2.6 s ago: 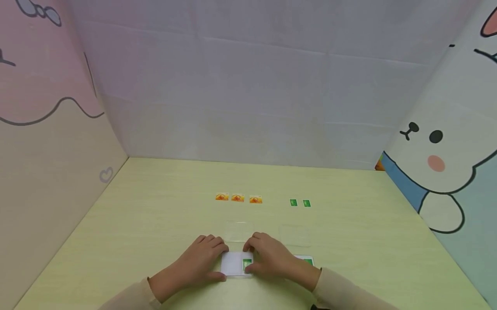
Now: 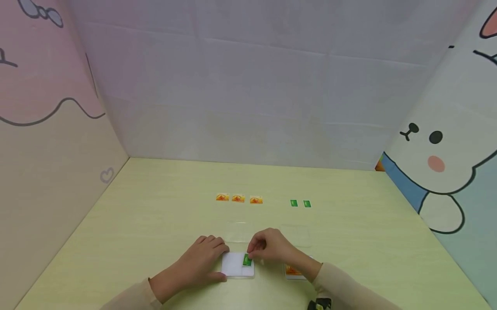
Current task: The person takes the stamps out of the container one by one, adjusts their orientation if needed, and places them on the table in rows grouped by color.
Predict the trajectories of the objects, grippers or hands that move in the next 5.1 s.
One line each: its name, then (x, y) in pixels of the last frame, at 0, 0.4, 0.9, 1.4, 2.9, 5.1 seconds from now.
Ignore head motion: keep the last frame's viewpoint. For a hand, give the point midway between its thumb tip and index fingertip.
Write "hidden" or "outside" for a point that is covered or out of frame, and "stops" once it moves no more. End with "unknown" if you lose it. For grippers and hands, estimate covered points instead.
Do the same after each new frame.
green stamp: (248, 260) (248, 260) (248, 261) (247, 260) (261, 240) (277, 213)
right hand: (247, 255) (247, 255) (246, 256) (246, 255) (259, 237) (277, 209)

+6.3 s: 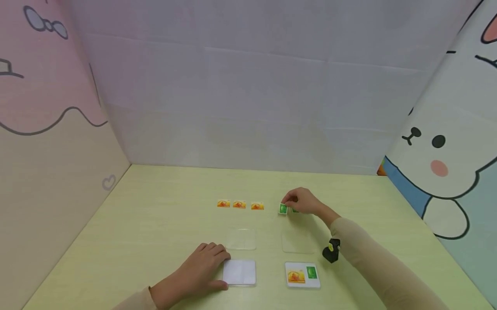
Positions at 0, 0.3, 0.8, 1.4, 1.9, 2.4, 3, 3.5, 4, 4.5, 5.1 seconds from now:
left hand: (228, 274) (228, 273) (228, 275) (228, 274) (227, 274) (227, 275) (227, 275) (234, 274) (245, 270) (253, 264) (263, 262)
right hand: (283, 204) (284, 204) (285, 203) (286, 203) (285, 203) (286, 203) (286, 205) (290, 211) (294, 222) (297, 236) (305, 254)

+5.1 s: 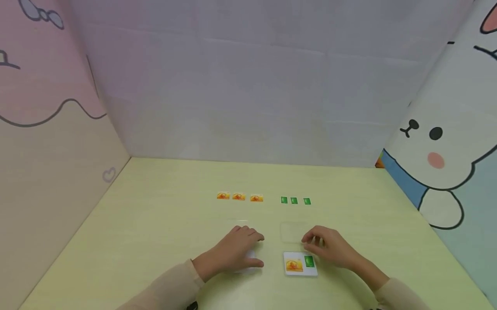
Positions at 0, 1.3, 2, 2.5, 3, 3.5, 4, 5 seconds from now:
left hand: (262, 252) (279, 252) (288, 256) stops
right hand: (303, 245) (308, 254) (309, 257) (306, 259) stops

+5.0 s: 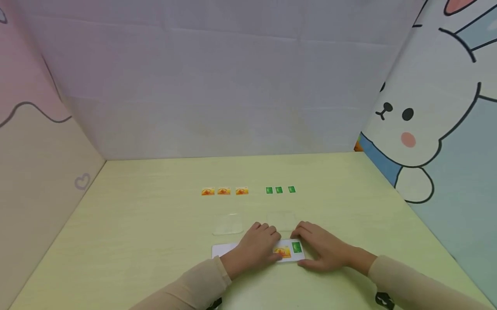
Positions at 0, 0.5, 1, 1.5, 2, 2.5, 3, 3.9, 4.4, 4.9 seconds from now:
orange stamp: (282, 252) (281, 251) (281, 245) (280, 243) (279, 242) (279, 242) (279, 242) (280, 240) (278, 238) (274, 234)
left hand: (279, 249) (278, 249) (278, 245) (276, 243) (270, 238) (270, 239) (270, 239) (270, 234) (269, 234) (266, 230)

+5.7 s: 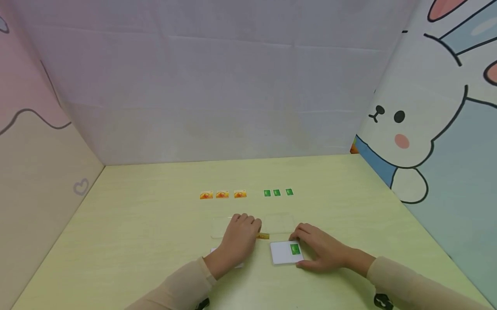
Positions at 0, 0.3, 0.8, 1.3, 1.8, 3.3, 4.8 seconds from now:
orange stamp: (263, 236) (259, 233) (250, 230) (238, 229) (222, 225) (195, 207) (189, 202)
left hand: (255, 232) (250, 231) (241, 230) (228, 227) (212, 223) (186, 206) (180, 199)

